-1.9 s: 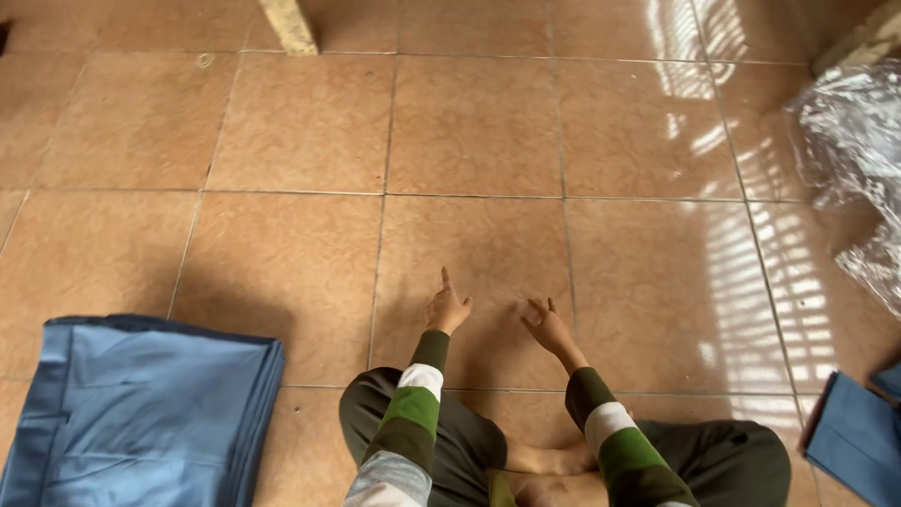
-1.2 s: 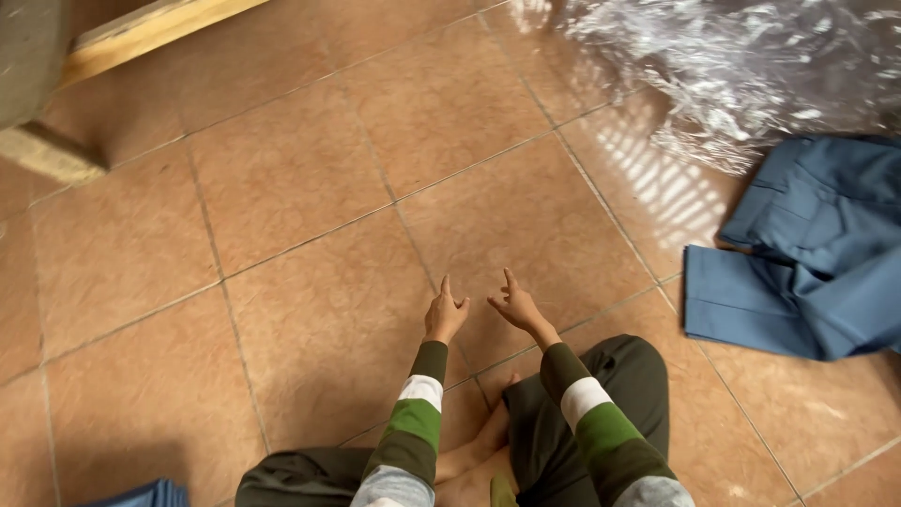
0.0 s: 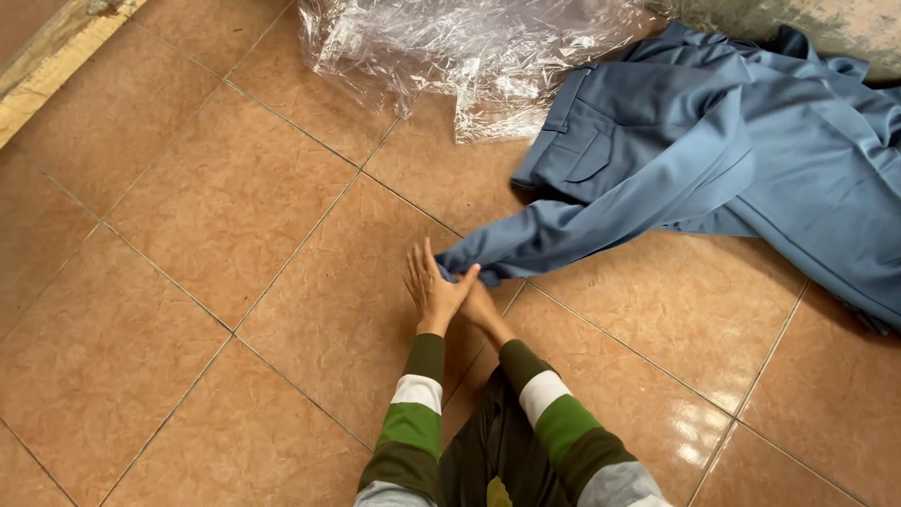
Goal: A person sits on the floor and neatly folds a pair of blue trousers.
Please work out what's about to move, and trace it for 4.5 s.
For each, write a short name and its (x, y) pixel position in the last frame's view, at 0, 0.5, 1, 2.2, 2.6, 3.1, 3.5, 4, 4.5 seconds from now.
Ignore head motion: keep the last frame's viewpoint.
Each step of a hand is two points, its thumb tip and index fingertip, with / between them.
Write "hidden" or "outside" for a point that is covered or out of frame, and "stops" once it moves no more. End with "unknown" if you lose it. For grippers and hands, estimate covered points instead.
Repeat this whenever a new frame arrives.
blue trousers: (619, 190) (521, 220) (414, 256) (221, 372) (211, 451) outside outside outside outside
left hand: (479, 268)/(426, 236) (390, 314)/(372, 303) (324, 369)/(281, 365) (307, 336)/(288, 333) (288, 390)/(283, 381) (224, 433)/(246, 420) (208, 409)/(230, 379) (241, 415)/(242, 387) (172, 407)/(211, 375)
right hand: (450, 299)/(448, 280) (430, 329)/(435, 323) (500, 221)/(495, 226) (322, 289)/(336, 278) (297, 311)/(304, 291) (282, 269)/(302, 274) (255, 346)/(243, 320) (267, 424)/(215, 377) (305, 394)/(273, 340)

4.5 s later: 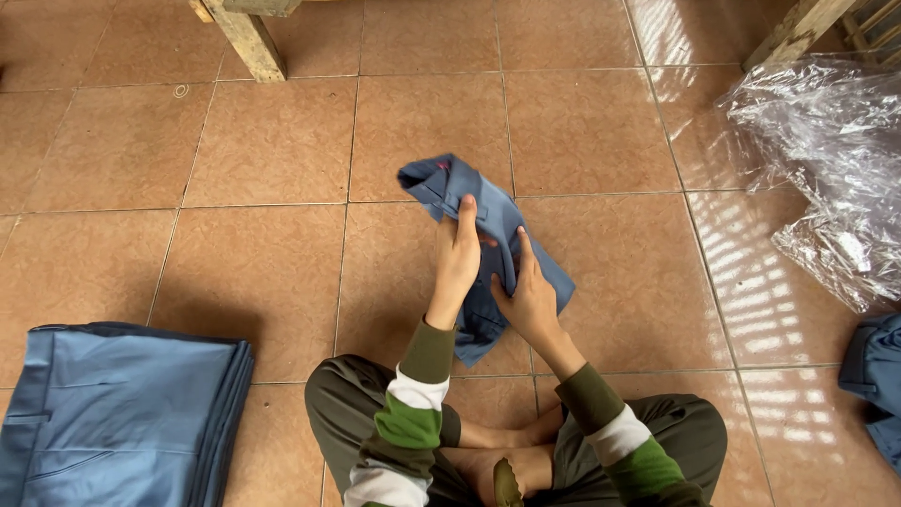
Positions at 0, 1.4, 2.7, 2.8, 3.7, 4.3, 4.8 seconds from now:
blue trousers: (490, 246) (489, 210) (447, 215) (449, 218) (458, 218) (476, 196) (494, 211)
left hand: (471, 199)/(484, 207) (463, 174)/(434, 151) (332, 123)/(284, 127) (338, 127)/(293, 131) (369, 124)/(320, 128) (295, 119)/(251, 127) (272, 195)/(271, 201)
right hand: (497, 275)/(528, 228) (565, 260)/(563, 271) (609, 277)/(604, 275) (621, 264)/(615, 270) (579, 267)/(583, 261) (672, 212)/(673, 214) (653, 259)/(656, 232)

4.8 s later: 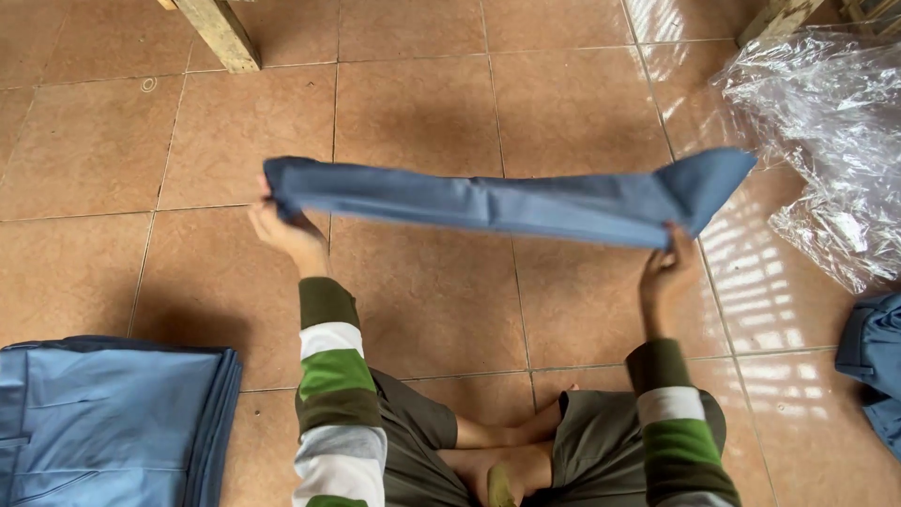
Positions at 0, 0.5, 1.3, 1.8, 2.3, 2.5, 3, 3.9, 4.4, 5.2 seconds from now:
blue trousers: (500, 204) (502, 269) (451, 263) (448, 258) (436, 253) (418, 249) (420, 263) (406, 267) (452, 267) (405, 265)
left hand: (263, 191)/(262, 197) (326, 281)/(313, 323) (389, 270)/(369, 257) (495, 291)/(504, 274) (472, 286)/(482, 265) (438, 290)/(444, 265) (467, 324)/(453, 298) (474, 329)/(473, 315) (456, 308)/(442, 286) (455, 294)/(436, 265)
right hand: (664, 250)/(669, 223) (573, 318)/(570, 301) (540, 301)/(534, 289) (547, 303)/(551, 288) (571, 280)/(592, 258) (593, 278)/(593, 268) (579, 301)/(601, 302) (558, 279)/(571, 282) (657, 292)/(673, 293) (577, 285)/(600, 262)

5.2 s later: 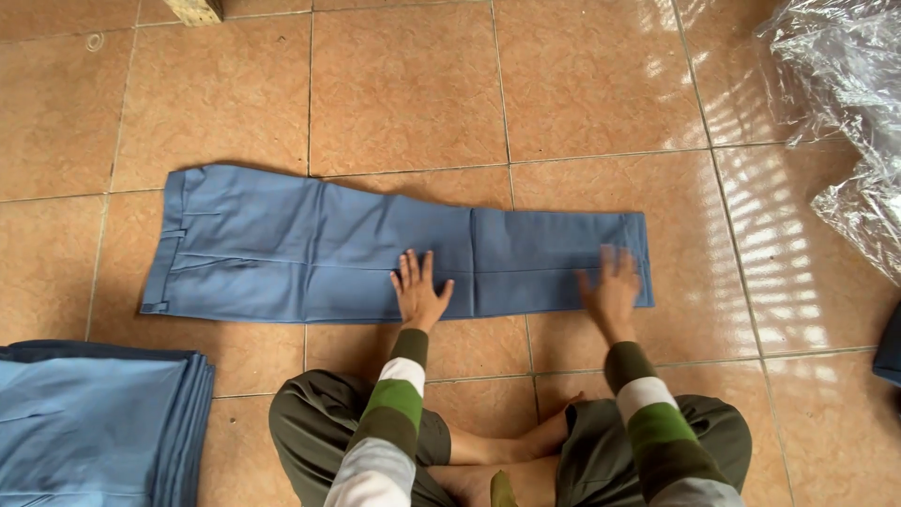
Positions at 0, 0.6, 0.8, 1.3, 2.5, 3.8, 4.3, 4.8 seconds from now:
left hand: (450, 283)/(428, 252) (433, 247)/(403, 222) (470, 257)/(440, 225) (464, 257)/(439, 228) (515, 294)/(505, 262) (573, 246)/(548, 239) (538, 246)/(538, 237) (539, 245)/(524, 228)
right hand: (580, 271)/(606, 246) (576, 257)/(603, 234) (490, 278)/(494, 249) (597, 250)/(619, 228) (586, 269)/(599, 242) (600, 249)/(607, 234) (602, 239)/(592, 246) (604, 230)/(593, 236)

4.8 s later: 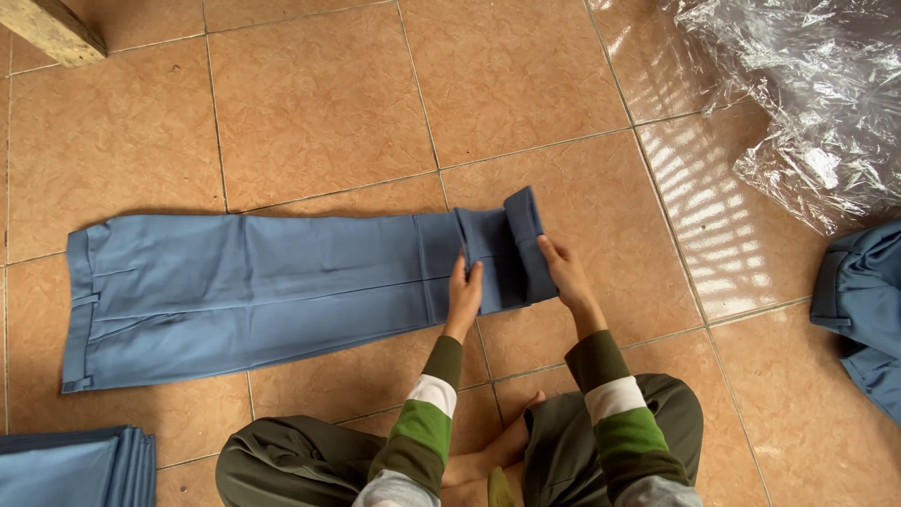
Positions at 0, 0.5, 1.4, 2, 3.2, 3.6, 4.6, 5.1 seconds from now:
blue trousers: (317, 292) (330, 288) (370, 281) (360, 284) (365, 289) (357, 285) (323, 290) (329, 286)
left hand: (479, 260)/(463, 243) (507, 275)/(491, 233) (452, 289)/(432, 263) unknown
right hand: (541, 236)/(532, 242) (552, 237)/(546, 232) (616, 247)/(627, 245) (563, 248)/(577, 239) (504, 277)/(514, 262) (475, 296)/(479, 280) (499, 265)/(498, 267) (494, 275)/(506, 270)

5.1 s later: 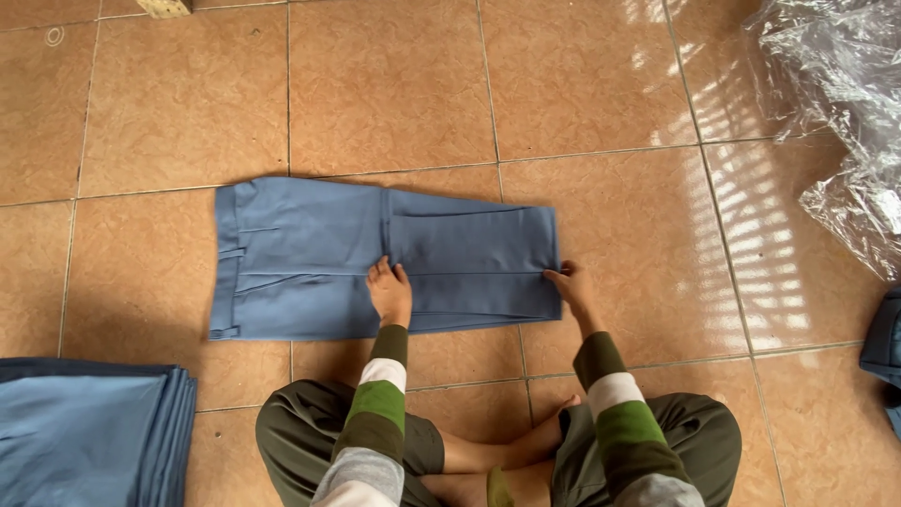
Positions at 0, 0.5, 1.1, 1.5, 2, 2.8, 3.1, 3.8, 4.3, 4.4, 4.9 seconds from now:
blue trousers: (383, 262) (436, 265) (433, 273) (433, 273) (433, 273) (449, 263) (433, 268) (431, 269) (434, 269) (434, 270) (460, 269)
left hand: (399, 267)/(387, 258) (472, 273)/(459, 247) (457, 282)/(425, 253) (483, 273)/(462, 240) (477, 278)/(451, 236) (474, 293)/(456, 269) (475, 296)/(459, 271) (476, 298)/(462, 272) (485, 304)/(459, 267) (478, 304)/(455, 267) (498, 319)/(488, 285)
right hand: (542, 271)/(554, 269) (577, 264)/(604, 241) (601, 270)/(626, 256) (501, 267)/(508, 235) (575, 259)/(603, 245) (605, 265)/(613, 264) (549, 288)/(555, 263) (530, 292)/(536, 265) (522, 296)/(553, 261) (521, 294)/(556, 259) (549, 286)/(587, 248)

